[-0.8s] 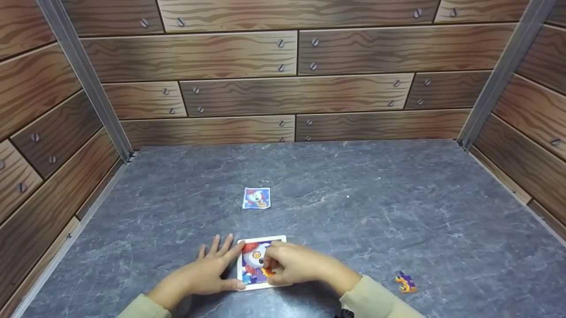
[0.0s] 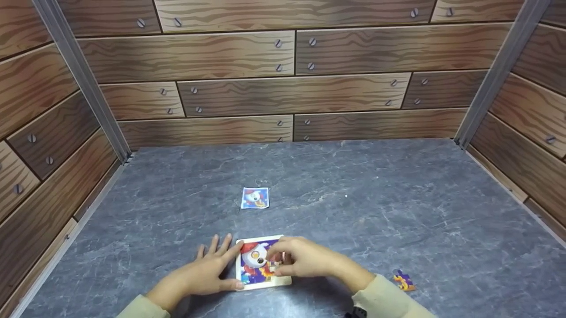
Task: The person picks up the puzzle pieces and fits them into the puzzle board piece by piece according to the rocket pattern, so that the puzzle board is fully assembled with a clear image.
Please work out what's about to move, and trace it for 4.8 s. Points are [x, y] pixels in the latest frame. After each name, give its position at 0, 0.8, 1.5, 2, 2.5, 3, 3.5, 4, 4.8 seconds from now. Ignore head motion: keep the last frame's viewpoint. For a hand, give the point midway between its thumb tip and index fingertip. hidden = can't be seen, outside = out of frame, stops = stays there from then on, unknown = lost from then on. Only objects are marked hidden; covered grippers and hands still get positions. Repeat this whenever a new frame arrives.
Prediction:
purple and orange puzzle piece: [404, 282] [404, 282] [404, 282] [404, 282] [404, 281] [405, 282] [402, 278] [390, 269] [351, 263]
right hand: [280, 268] [319, 259] [368, 252] [402, 264] [411, 282] [413, 285] [412, 281] [400, 273] [361, 269]

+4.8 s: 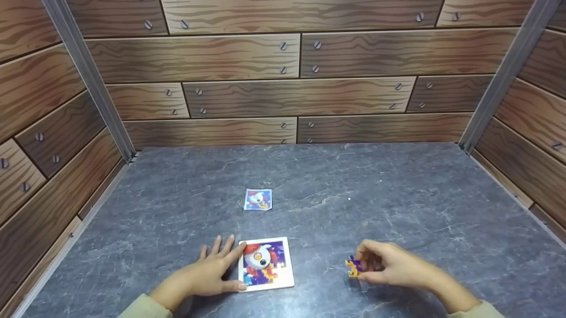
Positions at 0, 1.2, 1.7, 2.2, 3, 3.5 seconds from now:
purple and orange puzzle piece: [354, 267] [294, 274] [282, 276] stops
right hand: [364, 272] [306, 277] [295, 278] [292, 276] [291, 278] [296, 282]

